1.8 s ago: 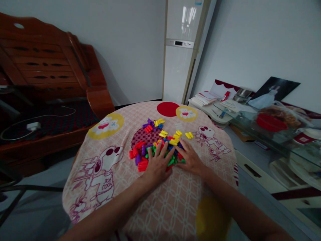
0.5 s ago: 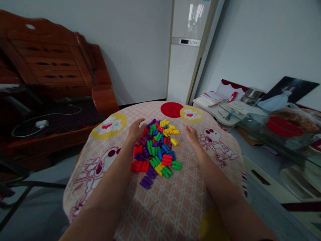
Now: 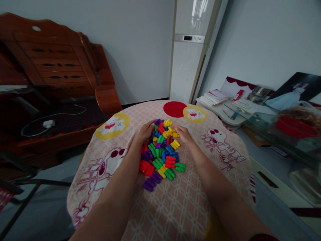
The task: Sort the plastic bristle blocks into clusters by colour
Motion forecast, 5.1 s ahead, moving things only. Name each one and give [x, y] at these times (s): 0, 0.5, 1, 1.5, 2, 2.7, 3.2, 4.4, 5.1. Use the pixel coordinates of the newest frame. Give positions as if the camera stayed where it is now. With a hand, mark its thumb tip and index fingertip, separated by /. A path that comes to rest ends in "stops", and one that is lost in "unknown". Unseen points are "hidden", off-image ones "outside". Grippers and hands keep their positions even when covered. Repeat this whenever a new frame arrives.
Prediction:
yellow bristle block: [175, 145] [173, 140] [186, 128] stops
yellow bristle block: [175, 135] [175, 135] [175, 135] [175, 135] [175, 135] [176, 135] [174, 139] [196, 125] [189, 126]
right hand: [174, 127]/[171, 127] [175, 142]/[177, 141] [194, 128]/[193, 129] [187, 128]/[186, 127] [188, 128]/[189, 127] [172, 137]/[171, 132] [173, 144]/[173, 140] [198, 125]/[196, 122] [193, 125]/[189, 123]

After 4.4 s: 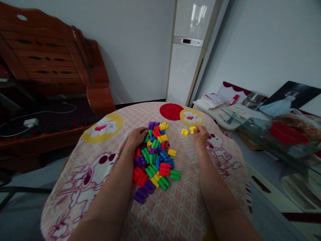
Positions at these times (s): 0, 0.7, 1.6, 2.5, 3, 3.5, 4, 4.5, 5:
yellow bristle block: [193, 129] [186, 130] [187, 130] [187, 130] [187, 130] [187, 130] [187, 130] hidden hidden
yellow bristle block: [164, 126] [164, 126] [169, 132] [188, 124] [194, 128] [190, 128] [187, 127] stops
yellow bristle block: [164, 139] [164, 139] hidden [161, 131] [161, 132] [161, 132] [163, 135] [167, 132] [178, 145]
left hand: [147, 131]/[149, 129] [146, 131]/[150, 130] [166, 134]/[170, 130] [162, 133]/[163, 131] [162, 133]/[163, 131] [163, 133]/[164, 131] [162, 131]/[165, 130] [166, 132]/[167, 125] [167, 132]/[167, 126]
right hand: [195, 130]/[193, 127] [189, 129]/[186, 127] [173, 136]/[172, 138] [188, 127]/[188, 126] [194, 132]/[194, 131] [192, 129]/[190, 129] [191, 130]/[187, 129] [176, 128]/[174, 126] [185, 132]/[184, 131]

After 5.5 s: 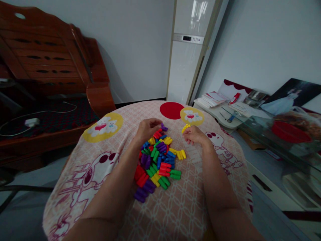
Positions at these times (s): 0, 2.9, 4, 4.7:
yellow bristle block: [182, 155] hidden [184, 129] hidden
yellow bristle block: [152, 141] hidden [153, 142] [162, 132]
left hand: [163, 127]/[164, 124] [183, 131]/[188, 132] [151, 145]/[153, 142] [162, 132]/[163, 125]

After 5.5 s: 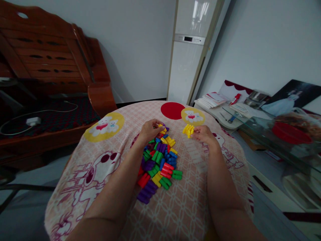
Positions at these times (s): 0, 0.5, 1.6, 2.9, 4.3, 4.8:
yellow bristle block: [161, 129] [163, 130] [175, 128] [185, 128] stops
yellow bristle block: [164, 141] [164, 141] [164, 141] hidden [167, 135] [199, 129]
left hand: [165, 128]/[163, 126] [166, 129]/[164, 127] [174, 130]/[175, 125] [178, 127]/[183, 123] [163, 135]/[164, 134] [168, 130]/[168, 128]
right hand: [191, 136]/[192, 135] [190, 137]/[192, 132] [201, 127]/[199, 129] [198, 130]/[197, 132] [169, 137]/[168, 135] [198, 131]/[197, 129]

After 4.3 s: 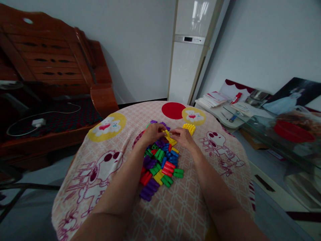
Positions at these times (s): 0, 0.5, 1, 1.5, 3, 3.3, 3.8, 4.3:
yellow bristle block: [168, 135] [199, 128] [197, 133] [194, 132] [193, 132] [193, 132] [193, 132] hidden
yellow bristle block: hidden [170, 139] [170, 139] [170, 139] [186, 128] [186, 130] [186, 130] hidden
yellow bristle block: [173, 142] [173, 142] [173, 142] [173, 142] [173, 142] [173, 142] [178, 136] [184, 130]
left hand: [164, 135]/[165, 133] [168, 129]/[169, 127] [164, 127]/[165, 125] [166, 132]/[168, 129] [184, 133]/[183, 130] [177, 132]/[177, 131] [176, 137]/[177, 135] [179, 129]/[182, 127]
right hand: [170, 136]/[169, 135] [199, 130]/[198, 128] [200, 133]/[199, 130] [196, 133]/[194, 129] [200, 132]/[197, 130] stops

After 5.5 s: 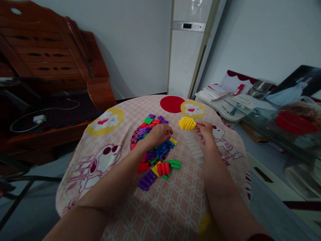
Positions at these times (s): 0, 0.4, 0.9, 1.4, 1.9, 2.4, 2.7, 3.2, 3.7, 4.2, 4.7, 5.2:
yellow bristle block: [173, 141] [176, 141] [186, 125] [185, 126] [185, 128] [185, 128] hidden hidden hidden hidden hidden hidden
yellow bristle block: [156, 169] [156, 169] [156, 169] [156, 169] [156, 169] [161, 156] [176, 132] [178, 129] [181, 124] [190, 126] [183, 133] [182, 132]
green bristle block: [166, 175] [166, 175] [166, 175] [166, 175] [166, 175] [169, 157] [182, 128] [186, 123] hidden hidden hidden hidden
left hand: [168, 136]/[171, 135] [174, 141]/[176, 139] [187, 131]/[185, 125] unknown
right hand: [198, 126]/[196, 123] [198, 126]/[196, 123] [197, 126]/[196, 123] [197, 126]/[195, 123] [198, 126]/[196, 123] [198, 126]/[197, 124] [199, 119]/[198, 121] [188, 123]/[187, 123] [184, 124]/[183, 122] [197, 127]/[192, 126] [197, 127]/[193, 126] [183, 136]/[183, 131]

